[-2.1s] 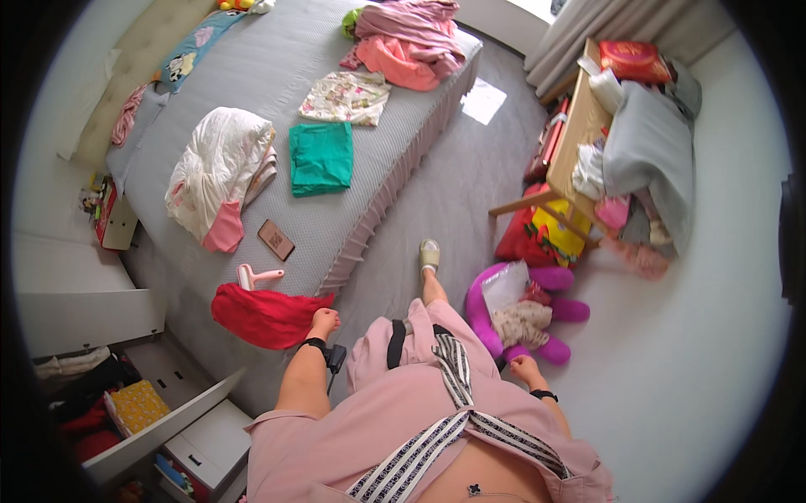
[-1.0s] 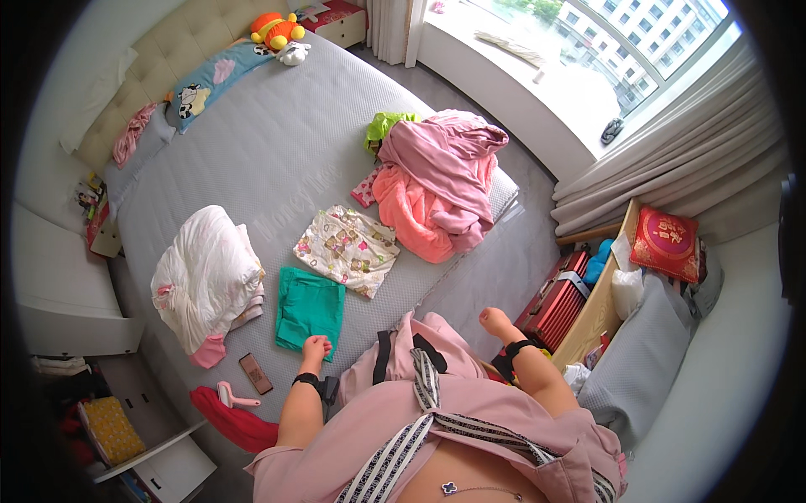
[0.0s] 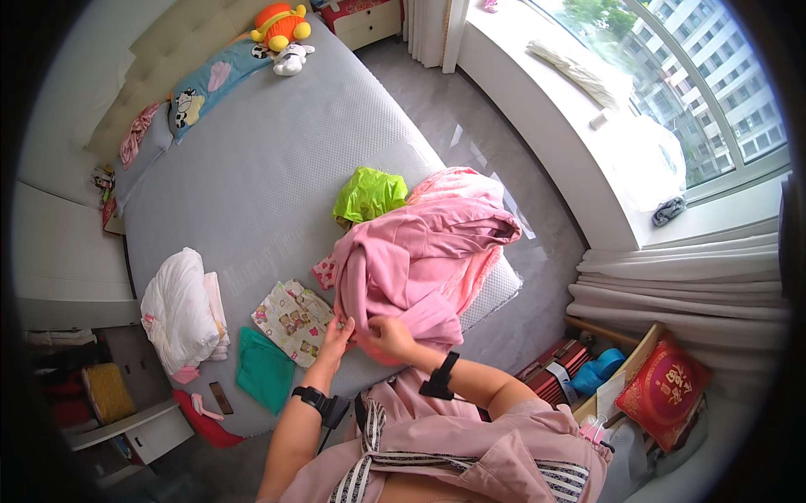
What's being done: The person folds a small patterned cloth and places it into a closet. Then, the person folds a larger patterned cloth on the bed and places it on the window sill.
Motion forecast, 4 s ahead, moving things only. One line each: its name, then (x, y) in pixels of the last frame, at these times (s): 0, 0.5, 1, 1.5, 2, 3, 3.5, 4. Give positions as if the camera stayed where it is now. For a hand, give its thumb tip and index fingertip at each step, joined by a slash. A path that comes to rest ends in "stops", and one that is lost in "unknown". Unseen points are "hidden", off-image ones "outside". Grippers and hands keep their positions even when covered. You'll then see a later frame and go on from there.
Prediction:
mauve pink sweatshirt: (405, 262) (396, 301) (278, 372) (291, 309) stops
coral pink fleece garment: (456, 191) (456, 191) (456, 191) (408, 261) (416, 261) (374, 324) (327, 342) (348, 329)
left hand: (353, 320)/(348, 316) (346, 371)/(335, 342) (211, 422)/(211, 400) (310, 382)/(307, 375) (350, 341)/(332, 318) (235, 410)/(228, 412) (213, 364)/(199, 354) (329, 383)/(320, 374)
right hand: (370, 338)/(371, 331) (442, 259)/(426, 269) (311, 366)/(305, 356) (426, 232)/(449, 237) (418, 331)/(404, 326) (425, 288)/(415, 250) (382, 331)/(382, 324) (430, 277)/(439, 271)

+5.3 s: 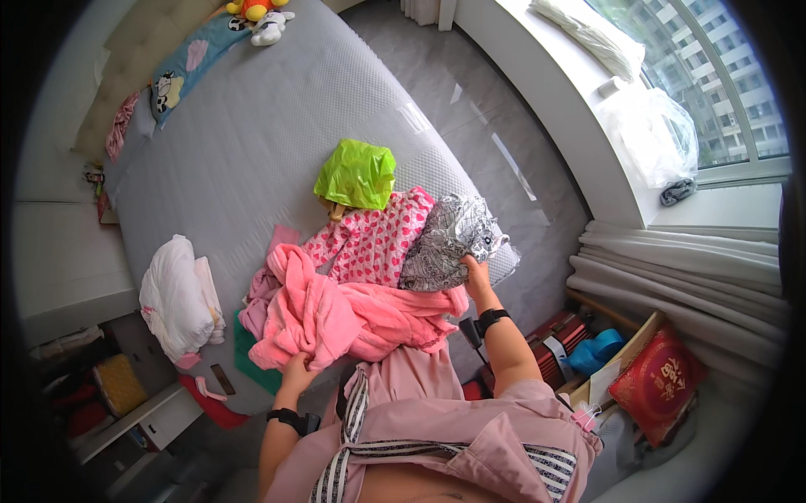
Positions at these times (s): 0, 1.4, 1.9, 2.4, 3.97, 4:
coral pink fleece garment: (338, 317) (261, 335) stops
small white cloth with blue dots: (481, 239) (279, 361) (267, 413) (254, 474) outside outside
black and white patterned garment: (447, 243) (298, 335) (287, 341) (279, 331) stops
left hand: (322, 369)/(312, 360) (244, 373)/(240, 361) (250, 391)/(244, 368) (243, 465)/(242, 450) outside outside
right hand: (462, 259)/(461, 248) (298, 346)/(293, 324) (301, 402)/(280, 371) (237, 418)/(242, 418) (196, 495)/(196, 498) (195, 495)/(196, 498)

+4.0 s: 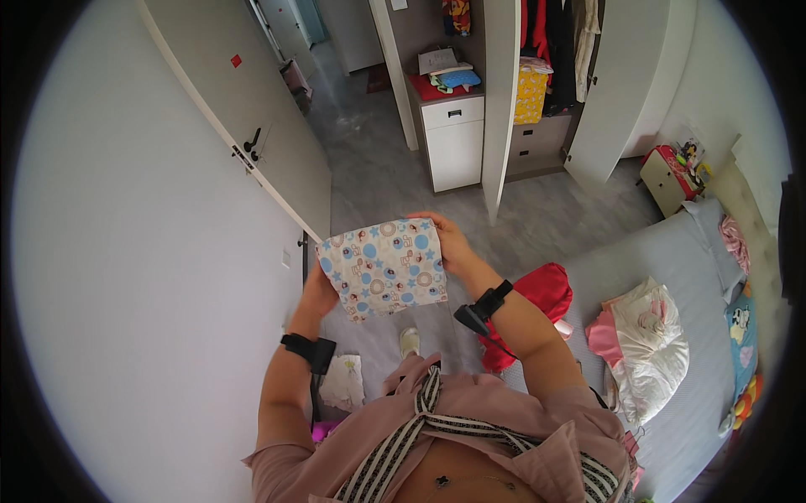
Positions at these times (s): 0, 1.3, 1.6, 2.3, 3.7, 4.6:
small white cloth with blue dots: (384, 267) (520, 152) (551, 150) (593, 127) (533, 72) (517, 92)
left hand: (317, 253)/(344, 246) (500, 124)/(505, 139) (536, 118)/(540, 131) (585, 122)/(579, 120) (521, 68)/(515, 69) (516, 93)/(508, 97)
right hand: (419, 226)/(409, 218) (548, 156)/(546, 160) (579, 158)/(578, 161) (609, 126)/(607, 130) (543, 75)/(539, 76) (509, 81)/(502, 79)

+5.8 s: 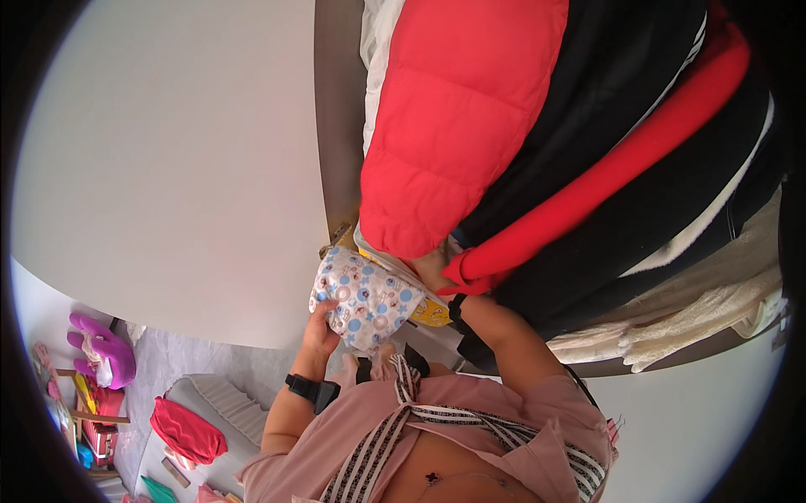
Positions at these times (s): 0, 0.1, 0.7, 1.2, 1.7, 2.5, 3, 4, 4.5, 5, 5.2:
small white cloth with blue dots: (365, 297) (362, 299) (415, 266) (420, 281) (415, 284) hidden hidden hidden hidden hidden hidden
left hand: (334, 304)/(340, 288) (332, 304)/(338, 289) (391, 257)/(385, 253) (429, 276)/(424, 261) (406, 253)/(404, 242) (410, 263)/(408, 253) (313, 363)/(310, 356) (227, 446)/(227, 446) (183, 413)/(188, 412) (167, 437)/(170, 436) (171, 461)/(173, 458)
right hand: (403, 257)/(405, 238) (411, 249)/(412, 231) (471, 253)/(474, 235) (464, 250)/(467, 233) (455, 247)/(456, 228) (415, 256)/(409, 235) (411, 269)/(399, 251) (194, 317)/(195, 313) (167, 253)/(169, 252) (115, 314)/(117, 316) (111, 324)/(113, 323)

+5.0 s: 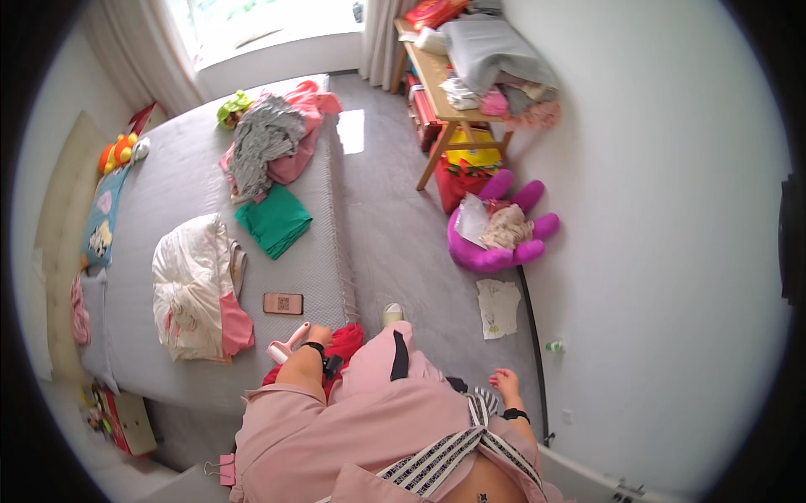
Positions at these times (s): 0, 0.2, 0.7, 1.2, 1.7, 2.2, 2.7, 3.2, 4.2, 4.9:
black and white patterned garment: (263, 141) (263, 141) (263, 141) (262, 133) (228, 87) (227, 69) (219, 79) (207, 77) (215, 98) (177, 80)
left hand: (331, 327)/(331, 330) (308, 299)/(310, 303) (295, 162)/(286, 166) (280, 132)/(284, 136) (207, 81)/(206, 92) (195, 61)/(183, 73) (183, 68)/(176, 75) (150, 117)/(128, 115) (162, 164)/(160, 165) (137, 64)/(128, 66)
right hand: (495, 375)/(492, 373) (495, 347)/(494, 348) (467, 199)/(465, 199) (396, 135)/(394, 138) (262, 85)/(253, 87) (205, 87)/(220, 100) (196, 95)/(190, 103) (207, 70)/(205, 68) (193, 74)/(191, 73) (138, 38)/(133, 42)

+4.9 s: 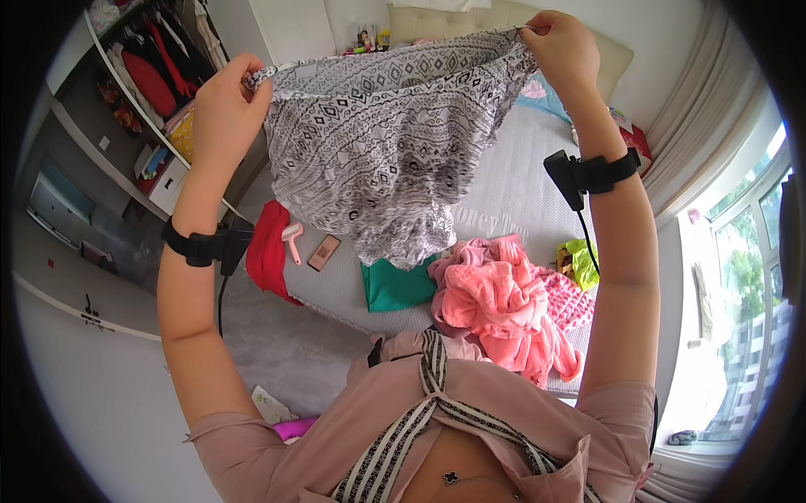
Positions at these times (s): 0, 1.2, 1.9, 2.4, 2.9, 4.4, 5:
black and white patterned garment: (384, 145) (377, 192) (383, 220) (386, 244) (401, 265) (328, 198) (292, 188)
left hand: (264, 82)/(259, 72) (264, 125)/(281, 137) (276, 183)/(269, 187) (296, 216)/(296, 214) (365, 252)/(354, 239) (190, 176)/(199, 169) (135, 138)/(144, 139)
right hand: (524, 34)/(530, 31) (501, 92)/(505, 98) (472, 142)/(489, 135) (467, 182)/(466, 187) (386, 265)/(377, 261) (460, 124)/(452, 105) (402, 40)/(391, 27)

